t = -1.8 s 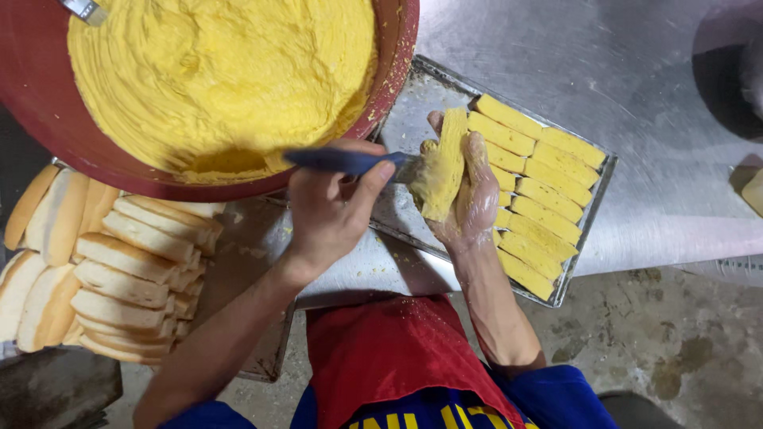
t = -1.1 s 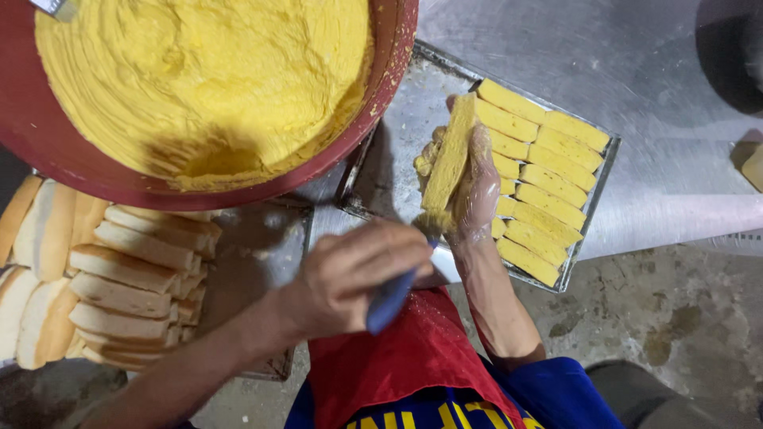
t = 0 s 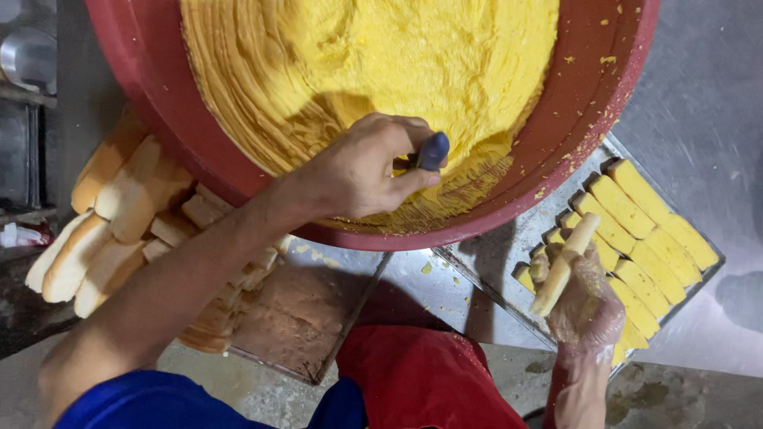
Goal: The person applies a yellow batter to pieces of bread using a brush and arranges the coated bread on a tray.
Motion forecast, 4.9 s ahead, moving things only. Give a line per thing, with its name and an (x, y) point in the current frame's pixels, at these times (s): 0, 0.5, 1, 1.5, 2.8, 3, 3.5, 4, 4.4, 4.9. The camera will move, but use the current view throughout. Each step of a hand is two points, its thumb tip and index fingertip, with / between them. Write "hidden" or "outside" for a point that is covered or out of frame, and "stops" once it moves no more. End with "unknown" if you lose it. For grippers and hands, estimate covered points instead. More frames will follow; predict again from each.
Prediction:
blue-handled pastry brush: (429, 155) (405, 150) (584, 320) (591, 307) (592, 188) (569, 125) (433, 151) (446, 142) (566, 305) (550, 343)
batter-coated bread slice: (565, 265) (570, 257) (575, 251) (583, 233) (561, 267) (590, 277) (601, 273) (577, 260) (574, 264) (580, 243)
left hand: (437, 180)/(421, 175) (406, 140)/(411, 128) (596, 345)/(600, 333) (595, 311)/(610, 301) (624, 211)/(625, 199) (582, 146)/(579, 126) (439, 174)/(427, 165) (470, 166)/(473, 151) (581, 320)/(607, 313) (569, 363)/(584, 356)
right hand: (581, 262)/(566, 229) (616, 262)/(596, 216) (624, 243)/(595, 199) (634, 226)/(602, 192) (617, 249)/(551, 219) (653, 276)/(589, 222) (619, 272)/(611, 231) (605, 267)/(584, 213) (608, 272)/(586, 210) (627, 250)/(601, 209)

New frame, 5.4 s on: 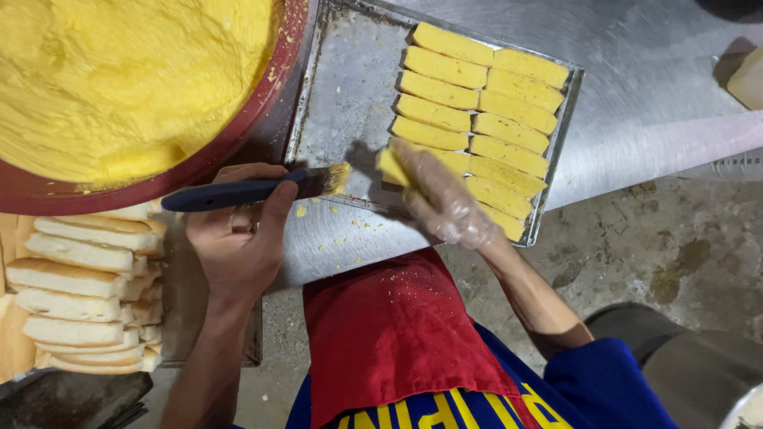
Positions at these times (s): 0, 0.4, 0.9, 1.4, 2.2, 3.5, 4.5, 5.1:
blue-handled pastry brush: (260, 191) (303, 210) (399, 211) (340, 192) (305, 197) (108, 363) outside outside
batter-coated bread slice: (399, 170) (414, 199) (425, 176) (436, 187) (400, 200) (335, 233) stops
bunch of plain bread slices: hidden hidden hidden hidden hidden hidden outside (9, 335)
left hand: (289, 188)/(277, 175) (327, 205)/(315, 187) (418, 222)/(414, 211) (363, 198)/(354, 186) (323, 198)/(316, 186) (119, 350)/(104, 347) outside outside
right hand: (410, 184)/(405, 128) (405, 183)/(398, 163) (438, 159)/(413, 143) (445, 172)/(435, 149) (386, 209)/(373, 180) (271, 219)/(256, 211) (33, 334)/outside (10, 310)/outside

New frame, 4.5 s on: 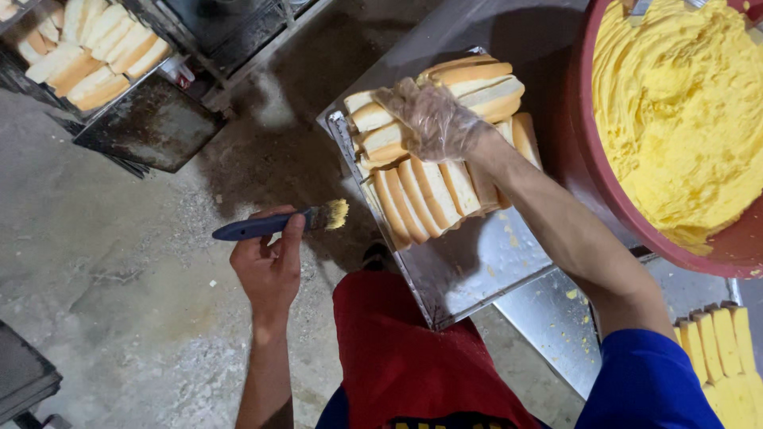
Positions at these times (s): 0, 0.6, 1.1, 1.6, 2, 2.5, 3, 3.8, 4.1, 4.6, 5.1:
blue-handled pastry brush: (284, 222) (298, 222) (295, 219) (297, 216) (294, 216) (277, 208) (294, 194) (279, 204) (269, 205) (312, 201) (319, 195)
bunch of plain bread slices: (387, 113) (393, 120) (392, 109) (403, 118) (390, 148) (533, 7) (537, 263) (504, 256) stops
left hand: (297, 220)/(289, 211) (311, 220)/(306, 211) (308, 215)/(305, 208) (309, 213)/(304, 205) (305, 214)/(302, 205) (289, 204)/(284, 197) (308, 192)/(302, 182) (292, 202)/(287, 193) (283, 202)/(276, 193) (325, 200)/(322, 190) (332, 195)/(330, 186)
right hand: (405, 142)/(376, 92) (423, 122)/(403, 109) (401, 108)/(422, 107) (419, 130)/(407, 100) (402, 161)/(380, 124) (504, 25)/outside (514, 296)/(525, 259) (516, 193)/(536, 164) (516, 191)/(528, 175) (511, 191)/(523, 180) (511, 186)/(518, 183)

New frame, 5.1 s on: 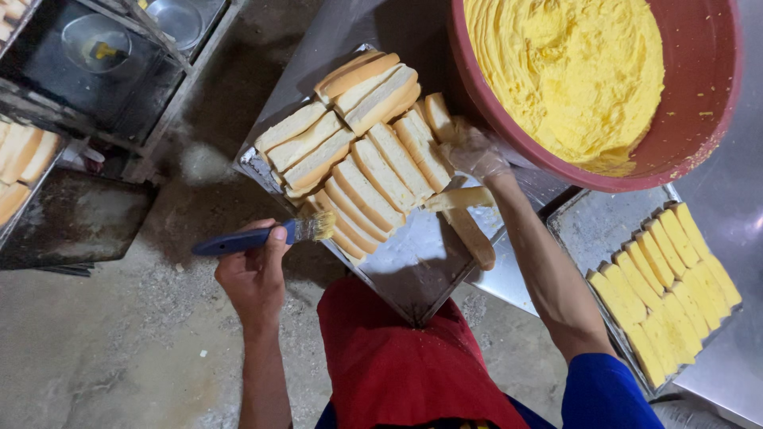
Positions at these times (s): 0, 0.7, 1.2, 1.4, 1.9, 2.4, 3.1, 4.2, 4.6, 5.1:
blue-handled pastry brush: (265, 236) (265, 228) (260, 220) (259, 212) (257, 196) (300, 191) (437, 193) (474, 109) (493, 88) (536, 148)
bunch of plain bread slices: (465, 219) (469, 171) (451, 211) (432, 220) (433, 225) (550, 267) (605, 296) (598, 314) stops
plain bread slice: hidden hidden hidden hidden hidden hidden hidden (645, 299) (647, 293) (601, 293)
left hand: (277, 231)/(272, 222) (276, 223)/(269, 214) (273, 214)/(265, 206) (273, 208)/(266, 199) (273, 191)/(267, 183) (318, 194)/(311, 185) (454, 194)/(440, 185) (486, 114)/(480, 110) (509, 106)/(504, 95) (537, 168)/(538, 158)
right hand: (443, 149)/(447, 143) (477, 175)/(476, 146) (438, 229)/(461, 199) (421, 256)/(450, 195) (422, 269)/(444, 210) (506, 299)/(558, 262) (598, 290)/(615, 281) (652, 293)/(650, 285) (676, 302)/(660, 280) (626, 298)/(611, 272)

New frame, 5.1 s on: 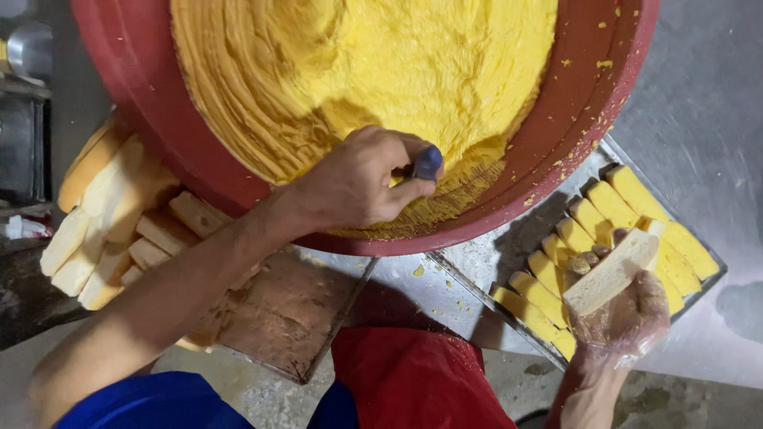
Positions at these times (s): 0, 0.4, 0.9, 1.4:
blue-handled pastry brush: (426, 164) (408, 140) (589, 346) (608, 191)
plain bread slice: (612, 272) (595, 270) (591, 231) (576, 260)
left hand: (434, 194)/(435, 175) (414, 138)/(418, 129) (617, 357)/(624, 348) (609, 249)/(608, 232)
right hand: (646, 275)/(624, 235) (638, 269)/(609, 226) (644, 233)/(617, 182) (631, 249)/(603, 193)

